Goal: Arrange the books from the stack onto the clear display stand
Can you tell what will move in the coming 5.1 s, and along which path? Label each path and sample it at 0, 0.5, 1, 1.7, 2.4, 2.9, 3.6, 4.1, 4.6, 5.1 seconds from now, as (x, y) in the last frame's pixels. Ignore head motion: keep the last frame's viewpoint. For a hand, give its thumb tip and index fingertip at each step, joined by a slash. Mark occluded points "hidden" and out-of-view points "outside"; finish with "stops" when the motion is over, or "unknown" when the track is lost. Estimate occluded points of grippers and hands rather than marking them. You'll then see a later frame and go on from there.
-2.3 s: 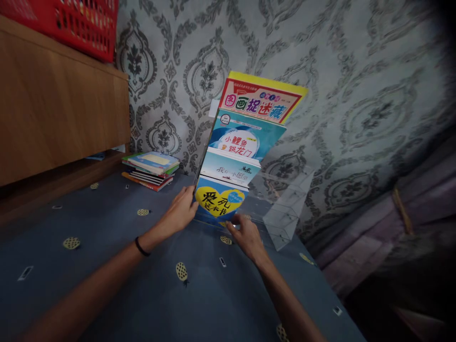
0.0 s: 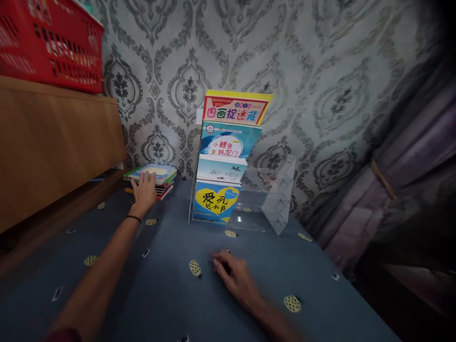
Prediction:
blue Andersen fairy tale book: (157, 172) (158, 175) (154, 176) (141, 248) (170, 263) (191, 269) (197, 284) (194, 277) stops
left hand: (152, 187)/(155, 175) (154, 182)/(156, 182) (152, 181)/(151, 183) (172, 230)/(174, 207) (146, 228)/(146, 226) (157, 238)/(160, 237) (181, 251)/(186, 247) (196, 269)/(203, 252) (183, 261)/(194, 249) (166, 258)/(175, 244)
right hand: (214, 260)/(209, 264) (215, 262)/(209, 264) (215, 262)/(209, 265) (213, 261)/(207, 261) (215, 259)/(209, 250) (221, 262)/(215, 248) (219, 259)/(213, 247) (211, 262)/(201, 250) (197, 260)/(192, 244) (188, 265)/(186, 245)

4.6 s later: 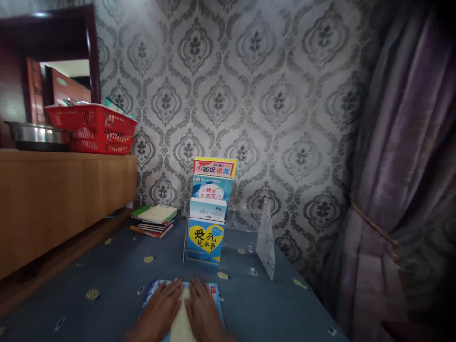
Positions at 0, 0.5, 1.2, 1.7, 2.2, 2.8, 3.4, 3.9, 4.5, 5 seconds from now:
left hand: (175, 300)/(186, 288) (159, 295)/(169, 282) unknown
right hand: (188, 299)/(185, 283) (180, 307)/(180, 285) unknown

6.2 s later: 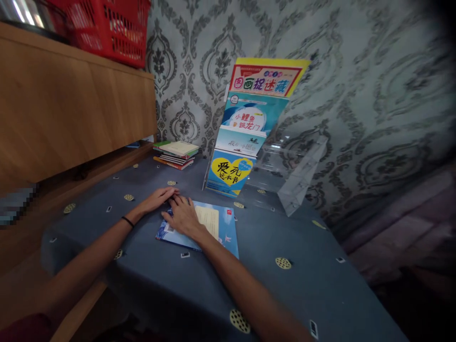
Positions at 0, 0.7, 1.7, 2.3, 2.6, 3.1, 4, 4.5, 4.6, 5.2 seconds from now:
left hand: (176, 189)/(181, 193) (181, 199)/(183, 200) (230, 212)/(229, 210) (228, 207)/(226, 206) (231, 208)/(230, 206) (233, 209)/(232, 205) (227, 211)/(237, 212) (223, 213)/(233, 210) (222, 215)/(230, 209) (202, 251)/(214, 223)
right hand: (162, 212)/(167, 198) (180, 217)/(178, 204) (236, 228)/(237, 219) (237, 226)/(234, 217) (238, 227)/(235, 215) (238, 227)/(234, 224) (234, 230)/(231, 215) (227, 227)/(228, 210) stops

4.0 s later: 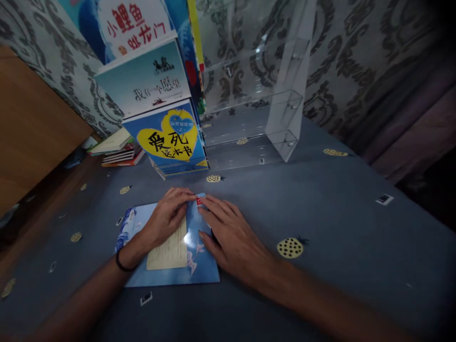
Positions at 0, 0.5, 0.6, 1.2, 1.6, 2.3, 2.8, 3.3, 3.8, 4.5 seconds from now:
blue Andersen fairy tale book: (165, 241) (165, 241) (165, 241) (165, 241) (165, 241) (146, 222) (166, 285) (179, 274) (177, 257) (177, 255)
left hand: (187, 204)/(201, 199) (186, 207)/(199, 196) (185, 211)/(196, 195) (161, 285)/(171, 234) (155, 290)/(165, 250) (98, 233)/(93, 246) (141, 245)/(145, 247) (155, 217)/(162, 204) (150, 201)/(156, 194) (147, 216)/(158, 211)
right hand: (202, 230)/(194, 208) (193, 227)/(192, 200) (193, 227)/(191, 201) (191, 226)/(190, 200) (190, 227)/(189, 202) (198, 234)/(203, 234) (221, 206)/(222, 211) (215, 201)/(222, 211) (203, 189)/(204, 199) (137, 247)/(147, 209)

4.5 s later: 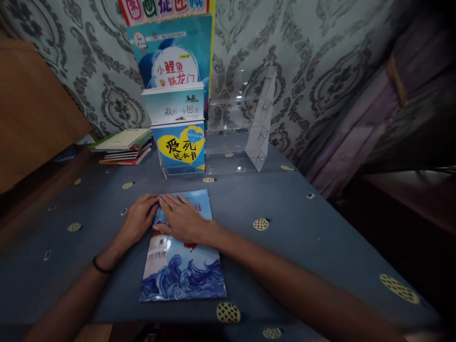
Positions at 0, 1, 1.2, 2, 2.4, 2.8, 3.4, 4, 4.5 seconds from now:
left hand: (158, 204)/(165, 203) (195, 254)/(207, 237) (210, 293)/(224, 259) (209, 298)/(223, 274) (194, 249)/(200, 228) (172, 205)/(176, 194) (170, 204)/(176, 195) (163, 206)/(167, 201) (165, 205)/(170, 198)
right hand: (149, 229)/(156, 200) (196, 209)/(190, 197) (194, 207)/(189, 197) (196, 209)/(190, 199) (196, 211)/(191, 198) (172, 211)/(180, 194) (182, 267)/(193, 236) (175, 212)/(182, 198) (185, 191)/(187, 186)

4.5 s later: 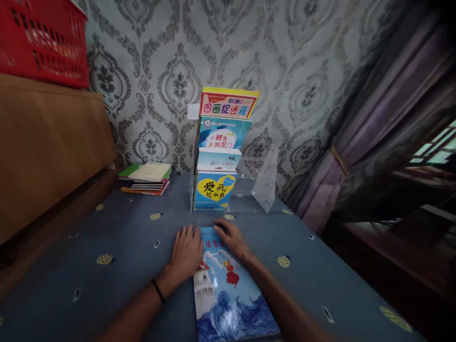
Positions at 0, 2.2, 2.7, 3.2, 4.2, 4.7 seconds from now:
blue Andersen fairy tale book: (224, 280) (266, 234) (253, 240) (270, 227) (348, 107) (330, 113)
right hand: (214, 226)/(211, 221) (293, 217)/(274, 219) (287, 235)/(284, 241) (307, 216)/(304, 217) (337, 113)/(337, 104) (330, 115)/(324, 111)

